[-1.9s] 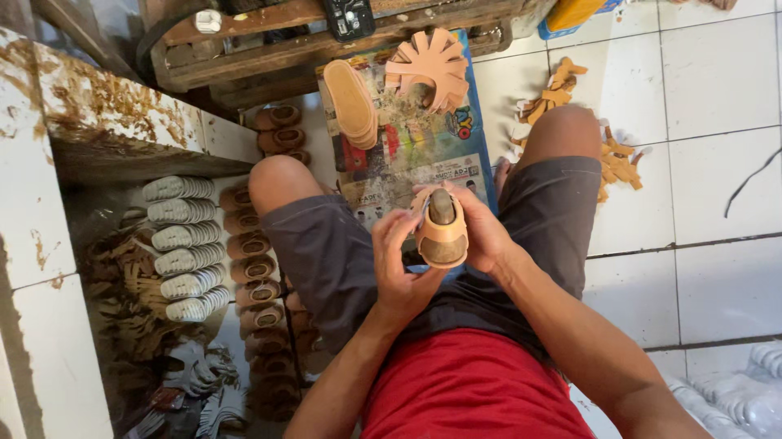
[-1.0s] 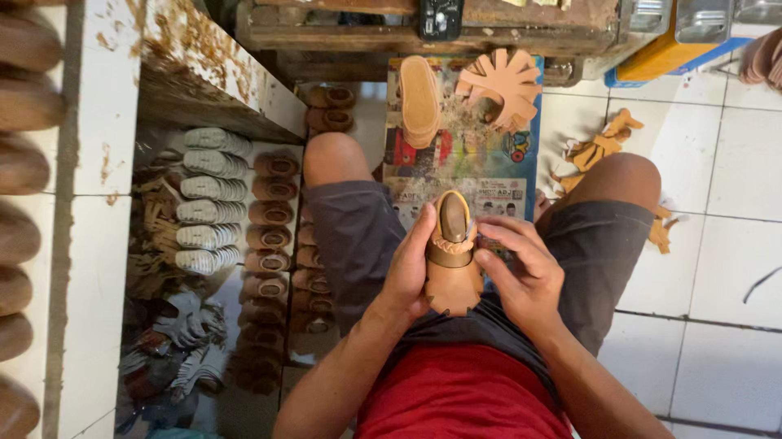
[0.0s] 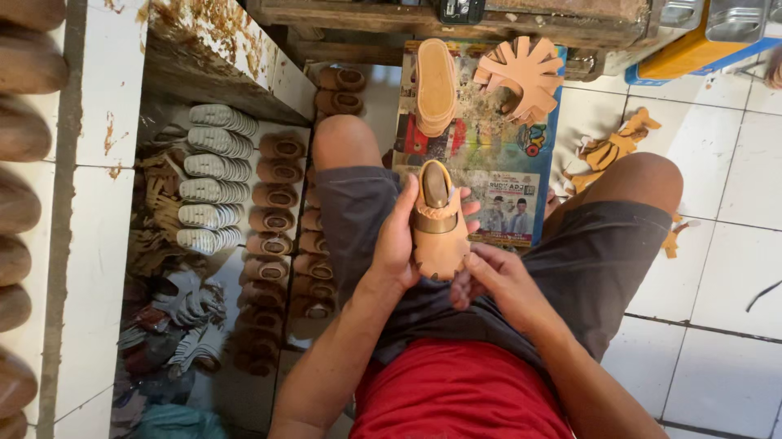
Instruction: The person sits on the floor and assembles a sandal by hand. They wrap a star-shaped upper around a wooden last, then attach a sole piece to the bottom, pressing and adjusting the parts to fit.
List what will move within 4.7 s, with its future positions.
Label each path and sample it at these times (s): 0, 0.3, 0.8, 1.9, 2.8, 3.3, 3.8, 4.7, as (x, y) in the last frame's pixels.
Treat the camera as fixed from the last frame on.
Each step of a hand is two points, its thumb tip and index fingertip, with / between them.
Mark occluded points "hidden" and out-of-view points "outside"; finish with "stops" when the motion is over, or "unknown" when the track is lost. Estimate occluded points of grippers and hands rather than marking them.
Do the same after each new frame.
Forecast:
tan sandal on a wooden last: (437, 222) (445, 224) (468, 238) (481, 291) (497, 294) (383, 294) (284, 356) hidden
left hand: (406, 179)/(454, 180) (414, 181)/(465, 179) (437, 222)/(465, 201) (466, 263)/(484, 265) (503, 264)/(506, 258) (348, 306)/(380, 254) (287, 339)/(282, 346) (262, 307)/(252, 312)
right hand: (471, 255)/(456, 269) (471, 254)/(454, 252) (501, 235)/(508, 187) (502, 269)/(483, 253) (525, 270)/(509, 252) (509, 244)/(489, 224) (484, 239)/(482, 232) (473, 283)/(478, 263)

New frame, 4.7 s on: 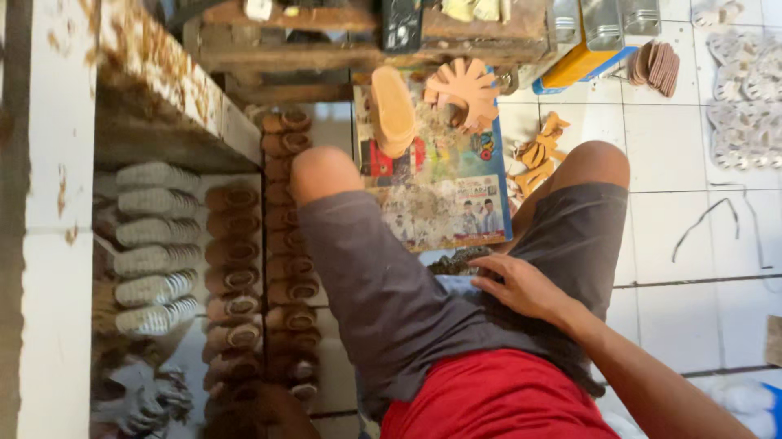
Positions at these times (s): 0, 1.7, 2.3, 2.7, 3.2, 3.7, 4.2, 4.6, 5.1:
tan heel strap piece: hidden (555, 220) (461, 213) (443, 216) (481, 227) (473, 235) (458, 222) (470, 234) (475, 243)
left hand: (247, 374)/(235, 384) (295, 168)/(262, 143) (464, 204)/(462, 200) (448, 212)/(459, 209) (480, 230)/(482, 228) (475, 242)/(477, 248) (455, 222)/(469, 222) (446, 216)/(454, 212) (464, 227)/(457, 219)
right hand: (474, 282)/(471, 264) (565, 199)/(557, 212) (504, 242)/(494, 233) (515, 236)/(510, 223) (518, 241)/(524, 190) (502, 248)/(500, 206) (498, 241)/(504, 217) (497, 249)/(499, 238) (500, 235)/(497, 222)

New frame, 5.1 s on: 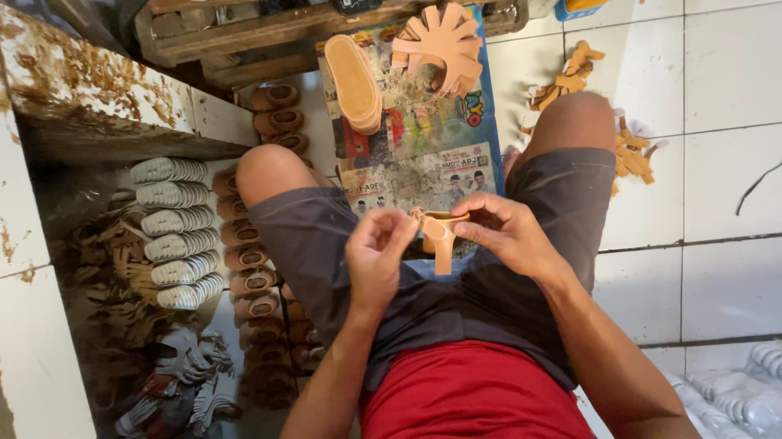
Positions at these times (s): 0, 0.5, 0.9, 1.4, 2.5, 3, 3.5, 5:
tan heel strap piece: (440, 234) (446, 186) (460, 146) (453, 146) stops
light brown wooden last: hidden hidden hidden hidden (397, 190) (467, 205) (460, 201) (464, 193)
dark brown wooden last: hidden hidden hidden hidden (350, 213) (391, 187) stops
tan oval sole piece: (351, 78) (351, 78) (351, 78) (351, 78) (351, 78) (351, 78) (358, 98) (433, 143)
left hand: (415, 224)/(412, 214) (397, 207)/(391, 189) (374, 207)/(380, 205) outside (342, 236)/(346, 215) (378, 150)/(385, 123) (354, 81)/(369, 72) (492, 254)/(428, 150)
right hand: (459, 229)/(456, 215) (461, 200)/(468, 174) (455, 200)/(463, 158) (429, 185)/(434, 154) (409, 168)/(385, 168) (475, 199)/(468, 176) (468, 203)/(463, 173) (476, 228)/(507, 196)

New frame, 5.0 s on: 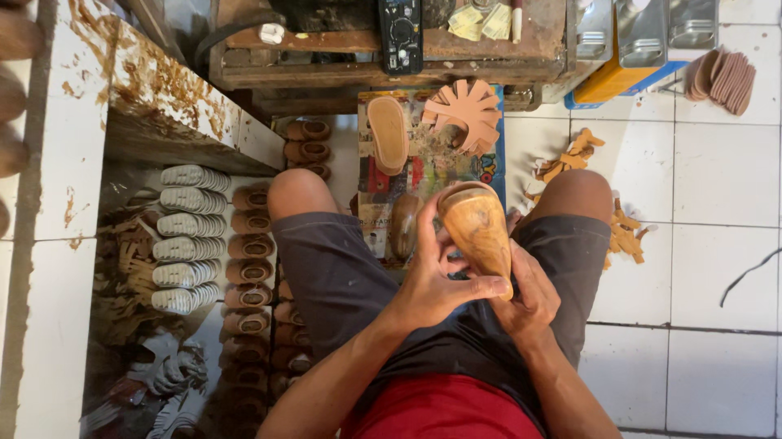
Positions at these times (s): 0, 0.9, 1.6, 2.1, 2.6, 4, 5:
light brown wooden last: (477, 234) (509, 312) (467, 241) (420, 194) (453, 176) (452, 256) (486, 188)
tan oval sole piece: (455, 188) (511, 265) (449, 196) hidden hidden hidden (460, 130)
star-shaped tan upper: (464, 112) (464, 112) (464, 112) (464, 112) (457, 105) (475, 213) (551, 188)
left hand: (496, 288)/(451, 192) (512, 371)/(503, 261) (487, 289)/(438, 202) (430, 215)/(401, 164) (469, 194)/(442, 147) (454, 297)/(435, 201) (507, 268)/(443, 131)
right hand: (481, 269)/(513, 243) (545, 286)/(494, 269) (477, 275)/(505, 248) (474, 188)/(485, 165) (459, 105)/(460, 96) (494, 226)/(528, 176) (500, 233)/(535, 204)

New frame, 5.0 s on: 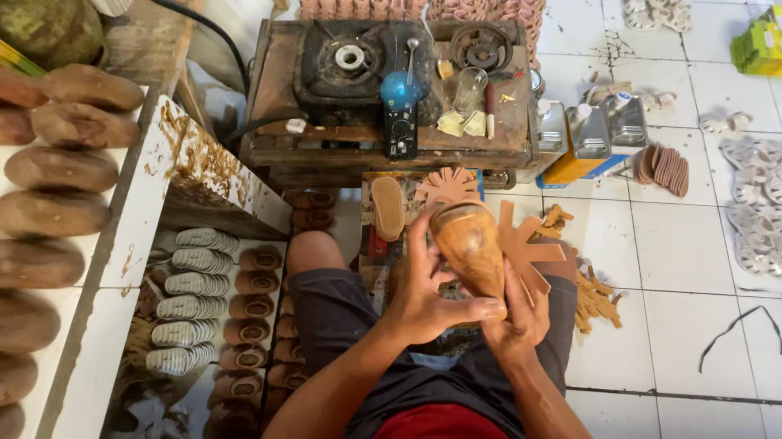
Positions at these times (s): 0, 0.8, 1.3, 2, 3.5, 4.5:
light brown wooden last: (470, 250) (436, 243) (451, 317) (453, 397) outside outside
tan oval sole piece: (450, 206) hidden hidden hidden hidden (453, 380)
star-shaped tan upper: (523, 252) (535, 236) (455, 287) (453, 362) (441, 400) (445, 403)
left hand: (488, 310)/(437, 207) (453, 272)/(419, 208) (464, 347)/(464, 291) (460, 428)/(466, 349) outside/(436, 371) (437, 415)/(435, 383)
right hand: (484, 288)/(509, 263) (541, 267)/(556, 241) (475, 309)/(503, 245) (460, 368)/(458, 355) (448, 419)/(446, 394) (453, 423)/(447, 398)

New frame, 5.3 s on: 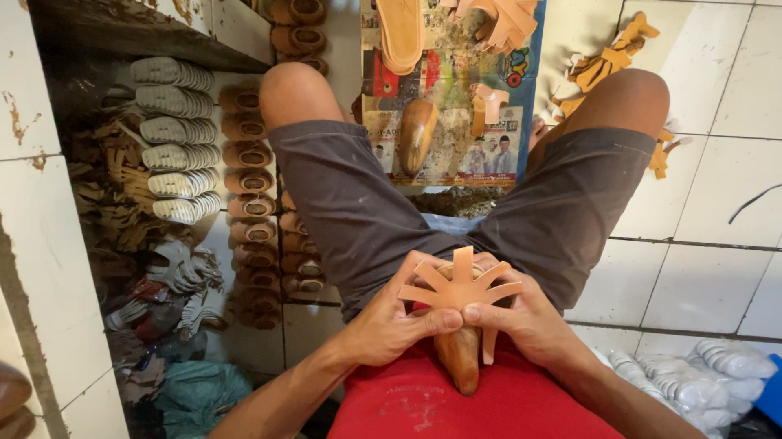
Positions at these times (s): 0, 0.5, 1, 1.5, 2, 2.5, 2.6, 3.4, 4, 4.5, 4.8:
light brown wooden last: (458, 341) (459, 345) (455, 349) (443, 352) (432, 356) (431, 359) (427, 361) (457, 371) (475, 360) (487, 346) (460, 318)
tan oval sole piece: (447, 268) (447, 272) (461, 273) (432, 272) (431, 280) (431, 282) (427, 284) hidden hidden (453, 331) hidden
star-shaped tan upper: (462, 290) (461, 295) (450, 301) (430, 308) (427, 315) (421, 315) (420, 317) (436, 321) (496, 310) (522, 301) (478, 260)
left hand: (455, 317)/(451, 274) (457, 323)/(451, 277) (445, 330)/(435, 281) (428, 329)/(415, 279) (414, 331)/(408, 282) (409, 333)/(409, 283) (404, 334)/(402, 285) (437, 361)/(436, 306) (476, 343)/(484, 287) (464, 292)/(470, 296) (435, 269)/(450, 263)
right hand: (470, 308)/(461, 276) (469, 312)/(461, 284) (472, 323)/(465, 276) (476, 309)/(463, 310) (506, 342)/(497, 338) (479, 315)/(466, 324) (478, 314)/(463, 323) (486, 341)/(439, 251) (511, 336)/(488, 294) (536, 317)/(511, 273) (487, 281)/(472, 251)

